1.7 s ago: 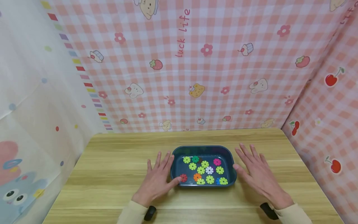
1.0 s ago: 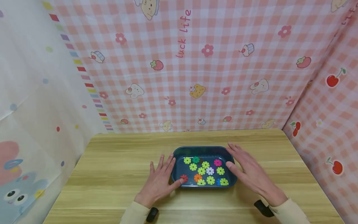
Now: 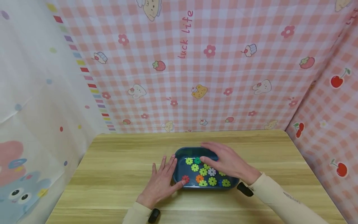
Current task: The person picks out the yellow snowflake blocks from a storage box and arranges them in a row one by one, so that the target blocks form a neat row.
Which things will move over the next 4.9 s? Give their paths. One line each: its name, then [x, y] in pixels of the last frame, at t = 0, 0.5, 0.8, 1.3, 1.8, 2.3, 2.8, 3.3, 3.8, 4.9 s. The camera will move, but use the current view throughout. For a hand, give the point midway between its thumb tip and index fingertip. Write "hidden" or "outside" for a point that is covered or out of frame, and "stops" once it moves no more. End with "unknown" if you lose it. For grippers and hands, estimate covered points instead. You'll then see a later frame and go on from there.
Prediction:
yellow snowflake block: [189, 161] [189, 161] [189, 161] [189, 161] [189, 161] [188, 164] [187, 167] [188, 168] [188, 170] [190, 171]
right hand: [198, 150] [190, 152] [188, 155] [187, 159] [186, 160] [185, 162] [185, 164] [186, 166] [186, 168] [187, 169]

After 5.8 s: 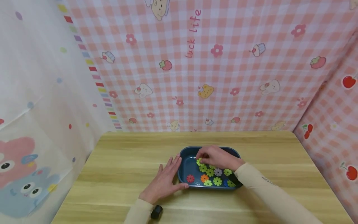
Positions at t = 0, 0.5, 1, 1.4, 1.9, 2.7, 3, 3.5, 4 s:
yellow snowflake block: [200, 162] [204, 165] [206, 178] [206, 188] [204, 197] [200, 209] stops
right hand: [196, 159] [202, 161] [205, 172] [204, 183] [203, 191] [198, 202] [198, 202] [199, 203] [202, 204]

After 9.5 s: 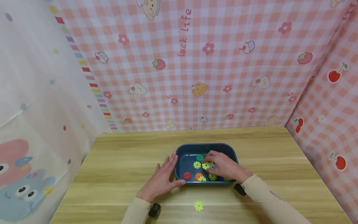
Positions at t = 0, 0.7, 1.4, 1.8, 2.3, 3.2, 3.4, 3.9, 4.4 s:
yellow snowflake block: [206, 166] [208, 169] [212, 178] [213, 187] [213, 196] [210, 204] stops
right hand: [202, 165] [205, 168] [208, 177] [209, 184] [209, 192] [206, 200] stops

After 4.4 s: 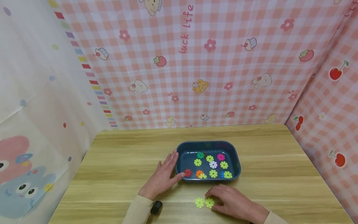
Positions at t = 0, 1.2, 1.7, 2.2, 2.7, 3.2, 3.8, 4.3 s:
yellow snowflake block: [203, 176] [203, 176] [201, 176] [202, 174] [202, 173] [203, 174] [204, 169] [206, 169]
right hand: [205, 199] [199, 170] [199, 173] [199, 170] [199, 170] [200, 171] [201, 167] [203, 167]

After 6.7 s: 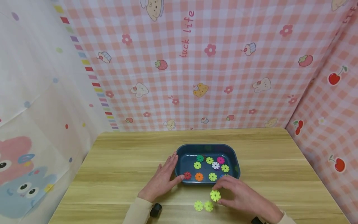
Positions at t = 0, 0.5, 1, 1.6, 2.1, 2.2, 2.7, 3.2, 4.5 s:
yellow snowflake block: [215, 195] [220, 201] [221, 202] [219, 202] [219, 204] stops
right hand: [211, 193] [215, 197] [216, 198] [214, 199] [214, 199] [214, 200] [214, 201] [214, 199] [197, 159]

